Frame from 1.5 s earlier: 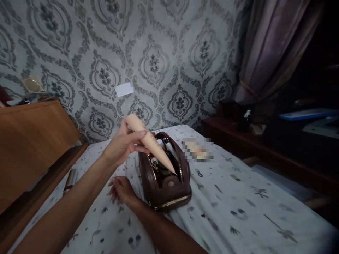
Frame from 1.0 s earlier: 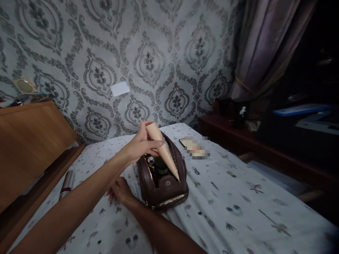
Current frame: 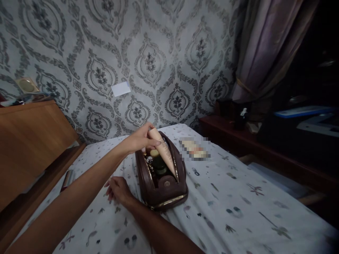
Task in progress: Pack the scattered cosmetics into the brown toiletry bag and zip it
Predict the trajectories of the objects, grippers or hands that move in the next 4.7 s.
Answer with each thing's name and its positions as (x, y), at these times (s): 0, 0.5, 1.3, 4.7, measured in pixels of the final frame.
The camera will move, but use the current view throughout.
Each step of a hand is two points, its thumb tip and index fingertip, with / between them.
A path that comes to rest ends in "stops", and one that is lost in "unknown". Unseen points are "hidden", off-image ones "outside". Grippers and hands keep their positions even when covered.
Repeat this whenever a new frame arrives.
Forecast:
peach cosmetic tube: (163, 149) (166, 155) (162, 158) (160, 154)
silver bottle with red band: (67, 181) (67, 181) (67, 181) (48, 186)
left hand: (162, 144)/(155, 131) (166, 151)/(163, 145) (157, 147)/(151, 148) (71, 187)/(67, 182)

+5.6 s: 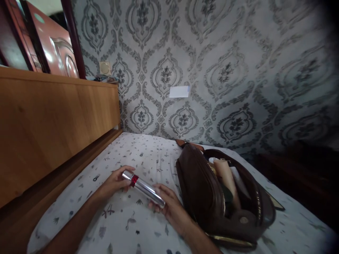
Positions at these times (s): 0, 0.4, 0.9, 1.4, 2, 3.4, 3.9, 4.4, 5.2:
left hand: (131, 181)/(135, 172) (130, 173)/(131, 176) (127, 173)/(128, 166) (130, 178)/(131, 174) (132, 178)/(134, 172) (134, 176)/(134, 175) (133, 175)/(134, 173) (133, 176)/(134, 175) (134, 175)/(133, 176)
right hand: (156, 187)/(152, 188) (147, 204)/(145, 192) (147, 208)/(146, 191) (147, 211)/(146, 190) (149, 206)/(147, 191) unknown

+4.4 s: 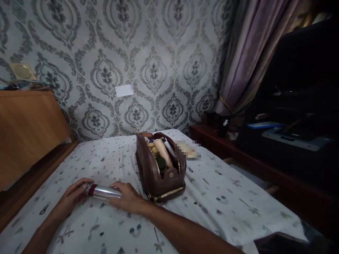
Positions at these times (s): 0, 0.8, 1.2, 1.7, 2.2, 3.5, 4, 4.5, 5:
silver bottle with red band: (103, 192) (102, 192) (103, 190) (105, 189) (104, 189) (106, 186) stops
left hand: (89, 183)/(93, 182) (90, 182)/(93, 183) (88, 182)/(93, 182) (83, 177)/(86, 183) (82, 179)/(85, 183) (85, 184)/(91, 175) (85, 182)/(91, 176) (87, 178)/(90, 180) (87, 180)/(92, 175)
right hand: (108, 202)/(107, 191) (104, 203)/(105, 192) (107, 198)/(106, 189) (108, 196)/(106, 186) (110, 197)/(107, 186) (109, 192)/(109, 184) (108, 192)/(108, 186) (111, 193)/(109, 183) (110, 190)/(110, 182)

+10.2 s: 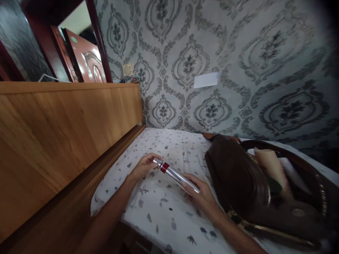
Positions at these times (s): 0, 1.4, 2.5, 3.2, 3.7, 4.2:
silver bottle with red band: (177, 176) (212, 216) outside hidden hidden outside
left hand: (159, 164)/(161, 159) (168, 172)/(173, 161) (218, 218)/(212, 209) (266, 194)/(263, 184) (301, 121)/(275, 132) (271, 137)/(254, 135)
right hand: (182, 181)/(178, 176) (212, 208)/(200, 199) outside outside/(282, 249) outside outside

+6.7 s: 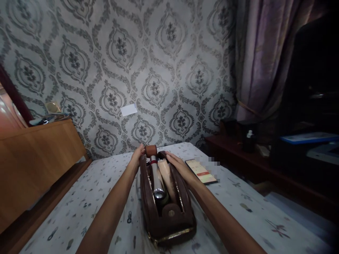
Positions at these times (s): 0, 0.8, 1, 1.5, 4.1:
left hand: (145, 142)/(149, 147) (150, 150)/(149, 147) (150, 155)/(151, 153) (147, 162)/(150, 158) (151, 146)/(151, 146)
right hand: (166, 155)/(162, 151) (165, 158)/(161, 152) (164, 162)/(160, 156) (167, 165)/(162, 160) (157, 157)/(153, 158)

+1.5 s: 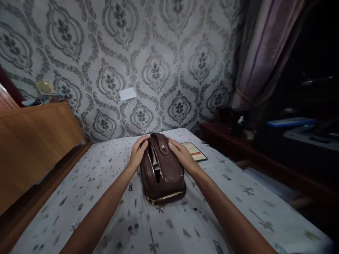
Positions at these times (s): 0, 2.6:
left hand: (148, 141)/(151, 138) (151, 130)/(150, 130)
right hand: (167, 143)/(162, 140) (158, 137)/(154, 138)

